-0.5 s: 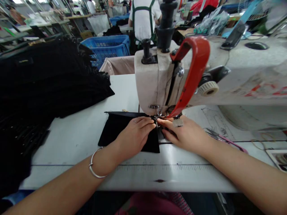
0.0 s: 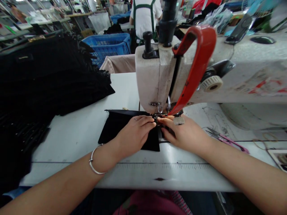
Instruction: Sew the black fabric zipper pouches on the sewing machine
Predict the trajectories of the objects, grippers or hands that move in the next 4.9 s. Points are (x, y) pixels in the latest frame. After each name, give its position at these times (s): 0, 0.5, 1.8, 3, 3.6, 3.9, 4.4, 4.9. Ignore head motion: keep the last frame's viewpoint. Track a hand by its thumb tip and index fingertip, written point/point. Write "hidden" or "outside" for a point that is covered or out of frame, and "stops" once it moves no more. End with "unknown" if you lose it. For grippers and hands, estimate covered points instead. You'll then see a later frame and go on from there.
black fabric zipper pouch: (128, 128) (128, 128) (129, 125) (128, 122) (130, 121) (130, 119) stops
left hand: (150, 129)/(158, 124) (149, 130)/(158, 125) (147, 137)/(156, 130) (152, 131)/(160, 128) (156, 137)/(160, 132) (155, 135)/(159, 131) (153, 137)/(158, 135) (152, 136)/(158, 136)
right hand: (164, 128)/(159, 121) (178, 113)/(177, 112) (165, 151)/(161, 150) (161, 148)/(156, 144) (162, 148)/(159, 147) (165, 146)/(158, 144) (167, 143)/(161, 143) (167, 142)/(158, 137)

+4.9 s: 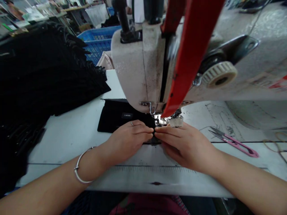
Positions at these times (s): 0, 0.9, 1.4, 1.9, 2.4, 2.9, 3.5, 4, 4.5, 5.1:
black fabric zipper pouch: (126, 118) (122, 106) (125, 153) (126, 154) (136, 158) (136, 144) (130, 144) (136, 146) stops
left hand: (148, 138)/(155, 137) (147, 119)/(152, 120) (147, 128)/(150, 127) (142, 130)/(153, 125) (144, 132)/(154, 124) (141, 179)/(151, 174) (111, 157)/(121, 151) (146, 187)/(155, 179) (147, 188)/(156, 186) (148, 190)/(158, 185)
right hand: (165, 144)/(155, 138) (162, 136)/(155, 128) (162, 136)/(154, 127) (163, 137)/(155, 129) (165, 139)/(155, 130) (168, 191)/(162, 185) (144, 148)/(143, 145) (163, 198)/(159, 199) (169, 206)/(159, 196) (170, 208)/(162, 196)

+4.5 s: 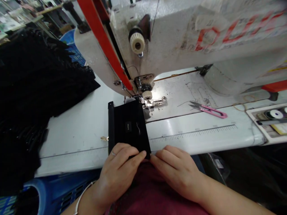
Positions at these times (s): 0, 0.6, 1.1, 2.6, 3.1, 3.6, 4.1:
black fabric zipper pouch: (129, 128) (129, 128) (129, 128) (125, 115) (123, 106) (119, 100) (116, 92)
left hand: (140, 157)/(147, 154) (142, 159)/(149, 153) (143, 161)/(147, 155) (137, 143)/(145, 139) (137, 130)/(145, 127) (137, 120)/(143, 116) (137, 108)/(141, 108)
right hand: (157, 165)/(150, 160) (159, 166)/(152, 160) (152, 162)/(150, 161) (148, 144)/(142, 142) (146, 131)/(142, 130) (146, 120)/(142, 118) (145, 118)/(141, 115)

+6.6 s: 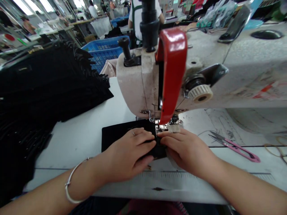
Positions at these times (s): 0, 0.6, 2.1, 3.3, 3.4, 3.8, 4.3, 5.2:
black fabric zipper pouch: (129, 140) (128, 136) (126, 123) (123, 128) (122, 126) (124, 129) (125, 123) (124, 122)
left hand: (152, 154)/(158, 142) (153, 168)/(158, 146) (151, 139)/(154, 136) (149, 139)/(152, 135) (149, 140)/(153, 137) (149, 141)/(153, 139) (152, 139)/(155, 136) (151, 139)/(155, 139)
right hand: (169, 144)/(161, 146) (166, 144)/(156, 142) (164, 140)/(162, 138) (162, 136)/(162, 139) (163, 138)/(164, 141) (164, 141)/(165, 143) (161, 138)/(158, 141) (162, 140)/(156, 140)

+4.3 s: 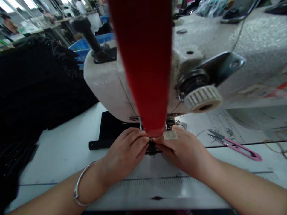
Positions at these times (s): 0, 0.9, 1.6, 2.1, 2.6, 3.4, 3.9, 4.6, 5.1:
black fabric zipper pouch: (117, 128) (118, 126) (118, 122) (118, 118) (118, 118) (112, 122) (114, 120) outside outside
left hand: (148, 143)/(152, 140) (147, 143)/(151, 143) (148, 137)/(150, 137) (149, 130)/(150, 131) (148, 129)/(150, 130) (146, 130)/(148, 129) (147, 137)/(148, 125) outside unknown
right hand: (158, 142)/(155, 145) (158, 144)/(153, 143) (157, 138)/(153, 138) (157, 133)/(154, 132) (157, 132)/(153, 130) (152, 132)/(152, 132) (156, 131)/(152, 129) outside outside

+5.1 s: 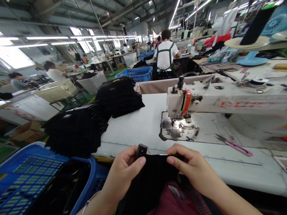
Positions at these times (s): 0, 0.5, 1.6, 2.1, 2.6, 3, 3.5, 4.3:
black fabric zipper pouch: (150, 179) (53, 190) hidden hidden hidden hidden hidden hidden
black fabric zipper pouch: (115, 84) (115, 84) (103, 60) (149, 150) (159, 160) (162, 167) (162, 170) (164, 174)
right hand: (166, 158)/(166, 161) (168, 144)/(167, 148) (166, 142)/(166, 148) (166, 149)/(162, 142) (172, 154)/(173, 151) (175, 157)/(181, 164) (175, 162)/(184, 169) (175, 161)/(184, 169)

